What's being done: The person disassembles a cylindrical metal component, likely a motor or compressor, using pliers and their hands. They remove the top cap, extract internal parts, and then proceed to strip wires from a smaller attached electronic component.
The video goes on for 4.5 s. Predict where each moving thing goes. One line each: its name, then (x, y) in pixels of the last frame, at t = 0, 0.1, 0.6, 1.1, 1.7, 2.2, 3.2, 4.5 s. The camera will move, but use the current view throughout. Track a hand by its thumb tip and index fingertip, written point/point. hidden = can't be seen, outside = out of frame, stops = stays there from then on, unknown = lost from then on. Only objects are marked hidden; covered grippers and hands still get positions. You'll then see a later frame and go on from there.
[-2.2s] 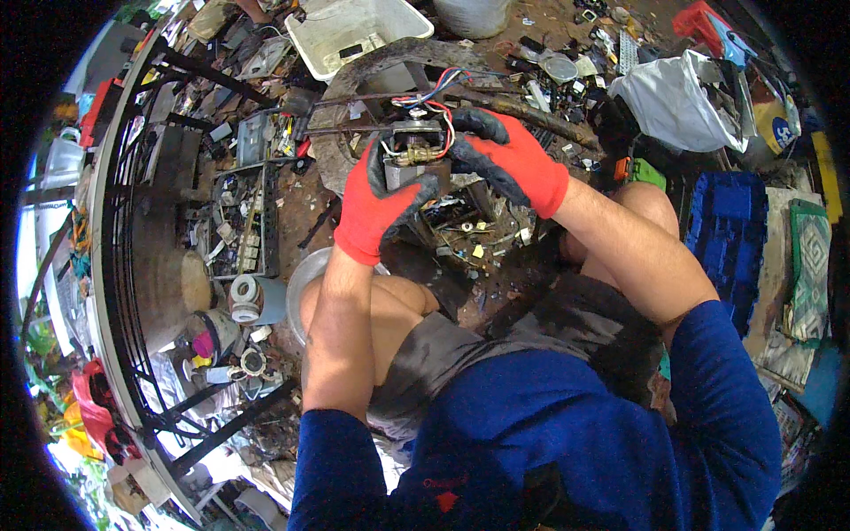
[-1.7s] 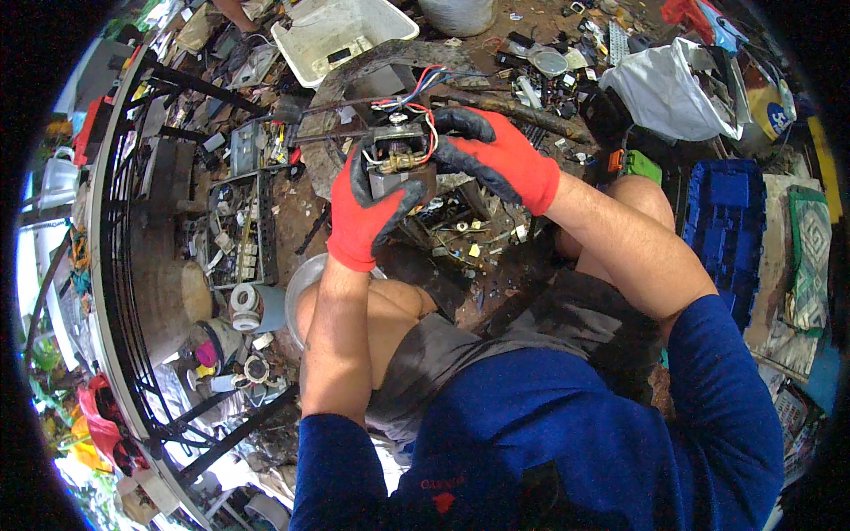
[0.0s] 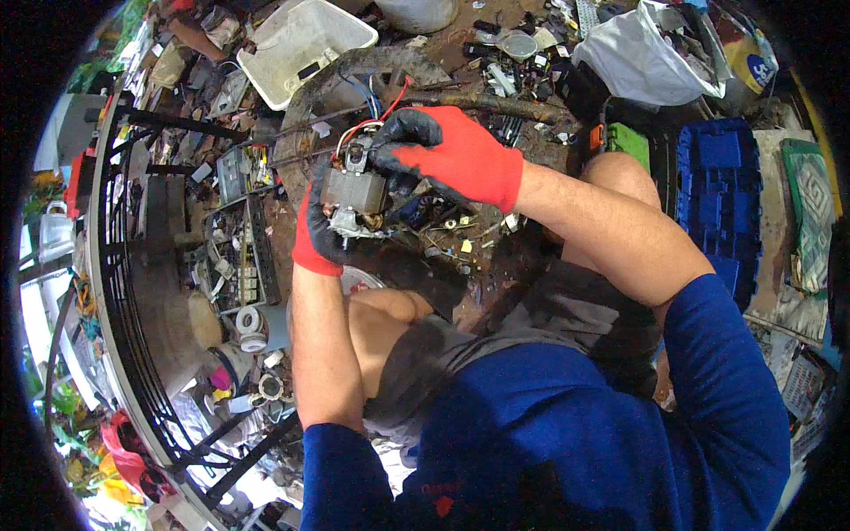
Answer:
small electric motor with colored wires: (355, 190) (357, 188) (335, 204) (347, 204) (350, 178) (351, 175) (353, 158) (350, 174)
left hand: (311, 157)/(357, 139) (297, 162)/(356, 138) (271, 186)/(315, 144) (297, 185)/(337, 153) (373, 205)/(342, 148) (372, 196)/(329, 144) (378, 185)/(312, 144) (372, 198)/(308, 162)
right hand: (389, 159)/(379, 150) (388, 153)/(377, 145) (384, 184)/(364, 155) (384, 191)/(366, 149) (388, 177)/(375, 146) (387, 165)/(373, 137) (408, 119)/(390, 110) (422, 108)/(408, 83)

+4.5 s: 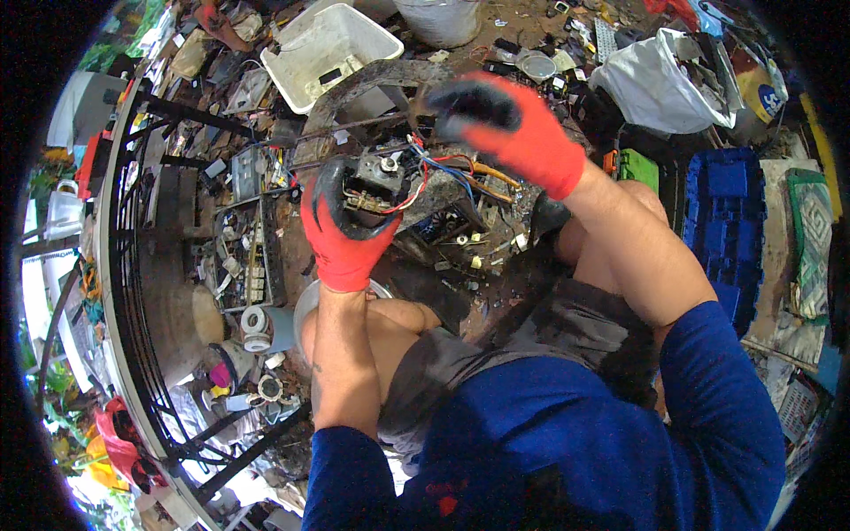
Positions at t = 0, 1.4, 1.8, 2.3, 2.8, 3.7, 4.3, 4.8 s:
small electric motor with colored wires: (377, 185) (410, 197) (412, 209) (406, 215) (388, 197) (339, 193) (358, 196) (366, 186)
yellow-handled pliers: (473, 170) (473, 170) (473, 170) (473, 170) (459, 154) (409, 151) (409, 158) (427, 154)
left hand: (396, 209)/(338, 169) (409, 223)/(391, 171) (417, 226)/(398, 175) (412, 234)/(385, 188) (401, 221)/(360, 184) (386, 198)/(321, 172) (393, 206)/(347, 171) (395, 202)/(351, 168)
right hand: (456, 128)/(443, 100) (434, 196)/(427, 177) (463, 169)/(459, 145) (485, 159)/(482, 117) (475, 183)/(464, 148) (477, 189)/(452, 154) (476, 202)/(445, 164) (483, 206)/(458, 163)

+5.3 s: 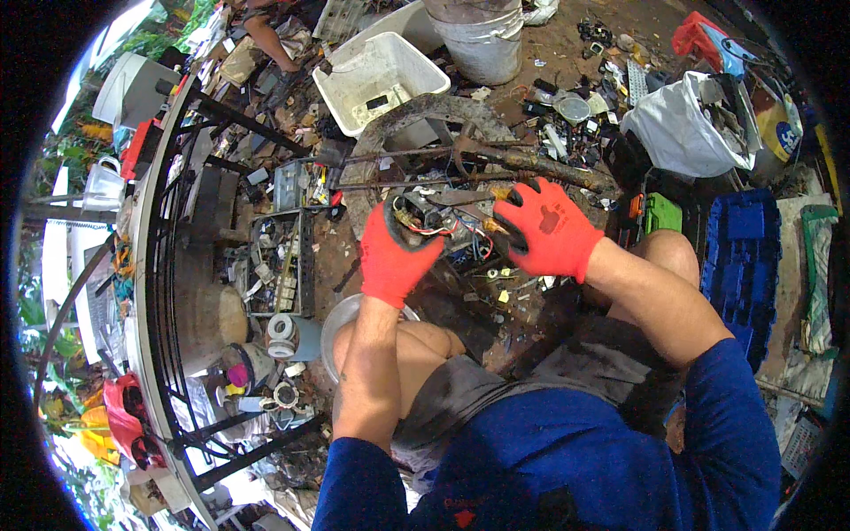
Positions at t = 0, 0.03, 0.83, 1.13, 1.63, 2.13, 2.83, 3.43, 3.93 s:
small electric motor with colored wires: (418, 216) (418, 215) (418, 207) (420, 208) (416, 220) (413, 234) (428, 233) (432, 240) (438, 240)
yellow-handled pliers: (481, 203) (480, 203) (483, 206) (482, 195) (477, 188) (473, 194) (481, 209) (485, 218) (492, 232)
left hand: (439, 238)/(405, 202) (439, 237)/(405, 201) (441, 227)/(407, 196) (434, 228)/(410, 197) (424, 228)/(412, 199) (419, 241)/(418, 209) (424, 256)/(414, 210) (433, 254)/(421, 213) (439, 255)/(428, 219)
right hand: (516, 250)/(497, 205) (515, 249)/(497, 203) (499, 230)/(490, 188) (509, 222)/(489, 178) (509, 239)/(497, 194) (520, 245)/(497, 207) (528, 256)/(500, 217) (524, 250)/(505, 193) (523, 261)/(506, 216)

